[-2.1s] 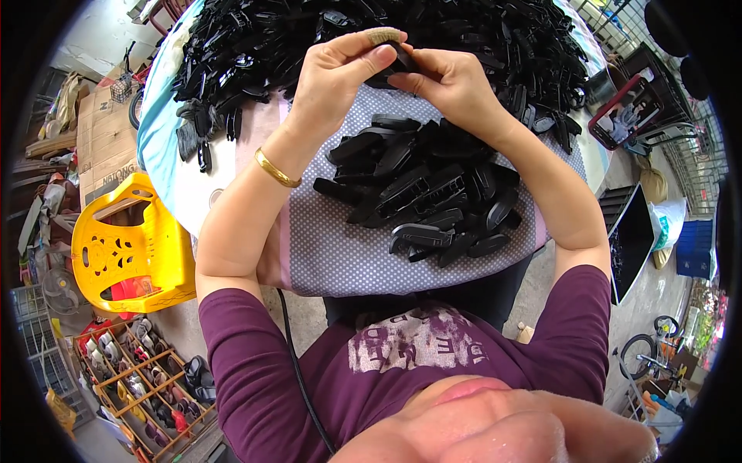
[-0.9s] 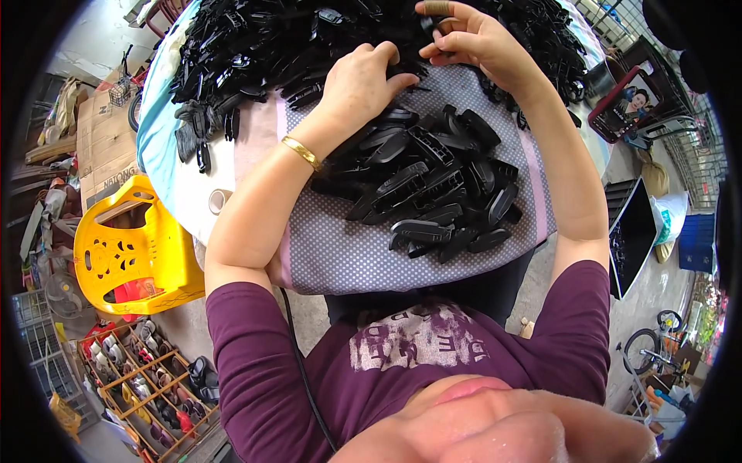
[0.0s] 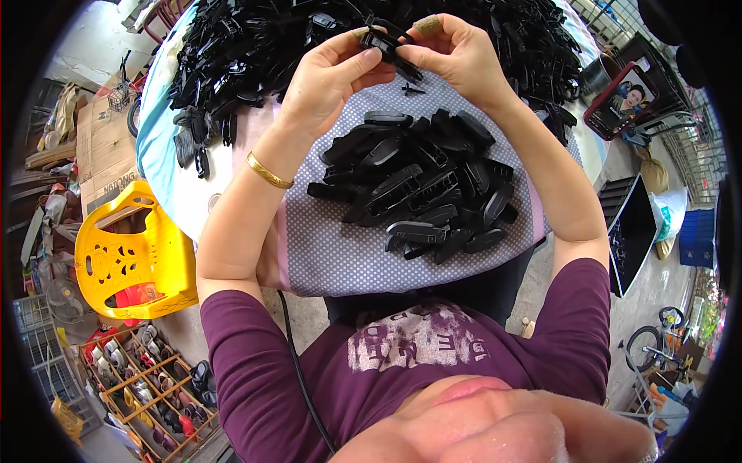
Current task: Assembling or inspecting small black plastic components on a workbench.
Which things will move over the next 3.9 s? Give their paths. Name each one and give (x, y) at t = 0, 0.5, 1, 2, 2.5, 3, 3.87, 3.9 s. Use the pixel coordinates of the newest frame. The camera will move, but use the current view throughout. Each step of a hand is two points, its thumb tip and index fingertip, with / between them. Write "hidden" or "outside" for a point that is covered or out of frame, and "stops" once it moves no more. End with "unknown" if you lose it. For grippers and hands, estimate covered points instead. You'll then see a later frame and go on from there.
black plastic hair clip: hidden hidden hidden hidden outside (396, 44) (397, 55) (396, 55)
left hand: (375, 51)/(383, 35) (366, 48)/(367, 32) (375, 52)/(384, 33) (400, 86)/(407, 68) (386, 55)/(383, 39) (370, 36)/(387, 36) (380, 49)/(388, 27) (379, 49)/(388, 25)
right hand: (405, 53)/(406, 33) (402, 60)/(395, 37) (386, 83)/(385, 64) outside (424, 2)/outside (402, 54)/(399, 37) (386, 83)/(389, 72) (385, 81)/(388, 71)

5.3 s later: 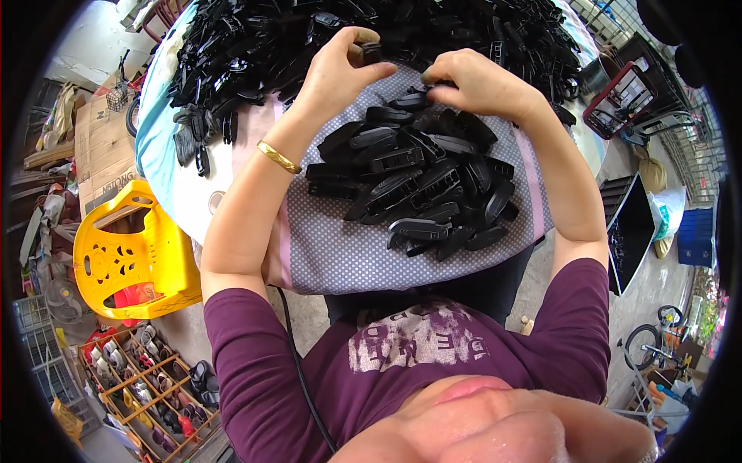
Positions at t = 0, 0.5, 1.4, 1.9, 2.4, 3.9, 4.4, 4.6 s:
black plastic hair clip: (434, 83) (396, 55) (402, 50) (400, 55) hidden hidden hidden hidden
left hand: (386, 72)/(375, 50) (396, 73)/(392, 40) (388, 50)/(390, 33) (380, 53)/(392, 32) (416, 139)/(418, 122) (391, 72)/(380, 36) (372, 55)/(373, 34) (371, 51)/(370, 31)
right hand: (437, 88)/(421, 70) (398, 65)/(391, 38) (401, 61)/(401, 26) (395, 80)/(405, 64) (371, 16)/outside (382, 56)/(385, 37) (388, 51)/(379, 33) (386, 53)/(381, 32)

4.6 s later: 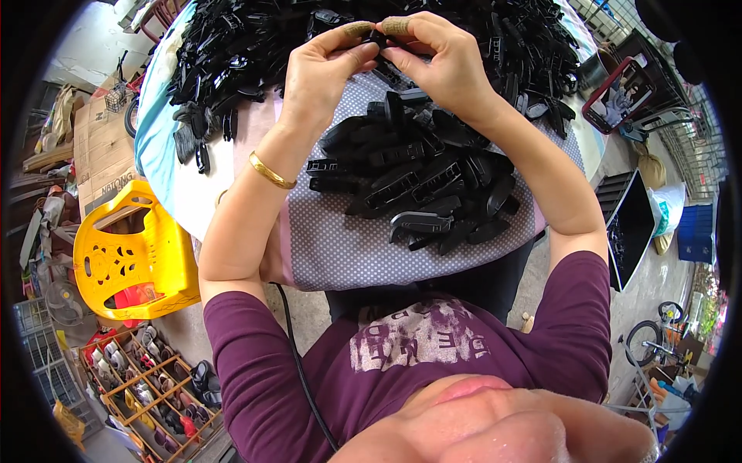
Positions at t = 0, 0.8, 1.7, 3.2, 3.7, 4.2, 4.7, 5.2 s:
black plastic hair clip: hidden hidden (424, 42) (404, 44) (400, 41) (388, 42) (382, 37) (390, 66)
left hand: (372, 47)/(371, 28) (377, 37)/(381, 12) (393, 67)/(399, 46) (369, 49)/(374, 28) (376, 47)/(377, 24) (375, 48)/(376, 25) (346, 27)/(364, 11) (383, 50)/(393, 9)
right hand: (387, 49)/(381, 28) (397, 51)/(389, 38) (430, 48)/(425, 30) (405, 28)/(405, 21) (402, 27)/(389, 31) (394, 30)/(388, 36) (374, 63)/(376, 50) (416, 45)/(405, 31)

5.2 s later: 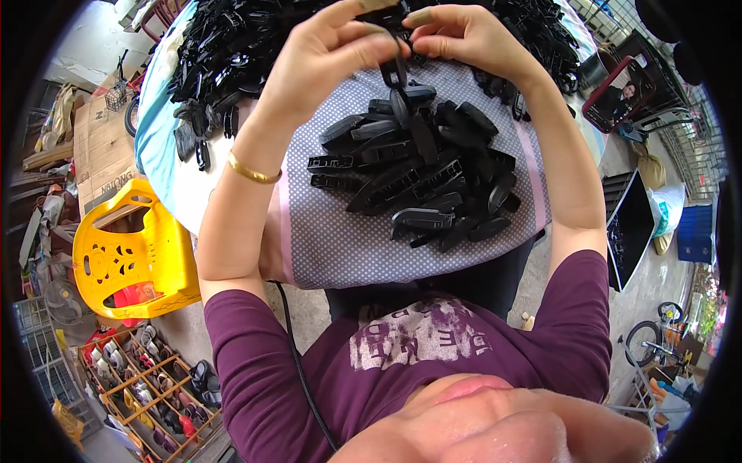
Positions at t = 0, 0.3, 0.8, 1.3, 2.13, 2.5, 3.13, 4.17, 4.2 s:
black plastic hair clip: hidden hidden (440, 17) (406, 23) (385, 35) (390, 39) hidden hidden hidden
black plastic hair clip: hidden hidden hidden hidden hidden hidden (387, 56) (382, 42) (382, 39)
left hand: (386, 47)/(396, 7) (427, 129)/(433, 100) (415, 69)/(423, 48) (388, 43)/(387, 27) (380, 34)/(381, 17) (371, 30)/(382, 15) (338, 72)/(333, 62) (370, 44)/(376, 28) (372, 41)/(378, 27)
right hand: (418, 44)/(407, 29) (399, 66)/(403, 48) (435, 20)/(422, 7) (415, 18)/(407, 7) (393, 50)/(384, 19) (378, 65)/(379, 47) (389, 63)/(386, 47) (394, 42)/(388, 24) (394, 41)/(389, 24)

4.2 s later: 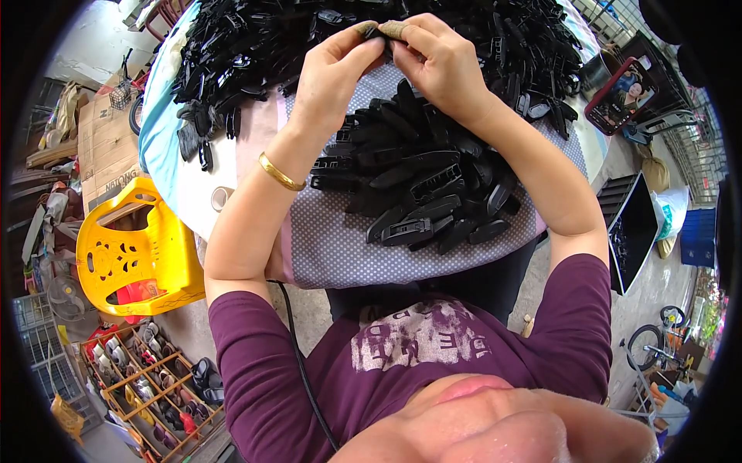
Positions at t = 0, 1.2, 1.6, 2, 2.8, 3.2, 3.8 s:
black plastic hair clip: hidden hidden (395, 11) (371, 25) (382, 35) (383, 71) hidden
left hand: (370, 43)/(376, 29) (353, 68)/(366, 49) (360, 48)/(361, 33) (347, 32)/(355, 13) (363, 33)/(370, 16) (382, 62)/(390, 37) (391, 60)/(388, 39)
right hand: (391, 43)/(386, 26) (397, 26)/(391, 16) (406, 23)/(405, 10) (386, 39)/(375, 13) (378, 54)/(378, 34) (415, 35)/(397, 15) (401, 34)/(405, 20)

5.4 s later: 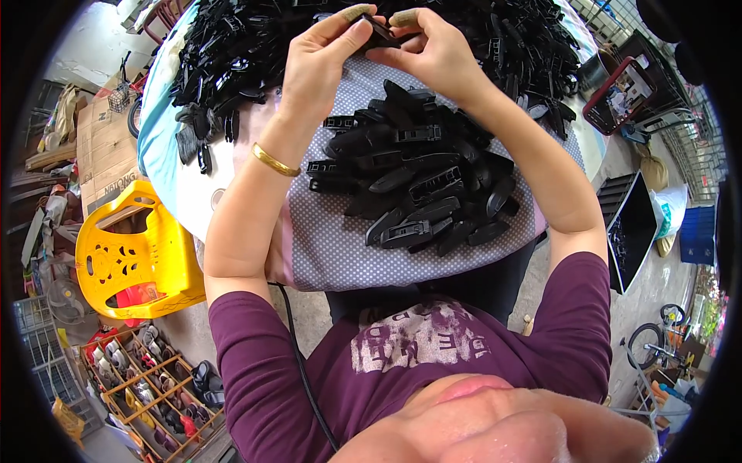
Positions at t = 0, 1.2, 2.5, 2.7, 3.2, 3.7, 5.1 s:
black plastic hair clip: hidden hidden hidden hidden hidden (407, 55) (384, 31)
left hand: (358, 26)/(367, 13) (351, 59)/(346, 50) (367, 36)/(368, 18) (367, 36)/(370, 19) (359, 35)/(370, 12) (391, 56)/(399, 40) (362, 21)/(376, 11)
right hand: (374, 53)/(383, 32) (431, 38)/(427, 33) (393, 44)/(385, 24) (388, 44)/(386, 19) (392, 55)/(384, 43) (413, 68)/(411, 48) (386, 42)/(389, 31)

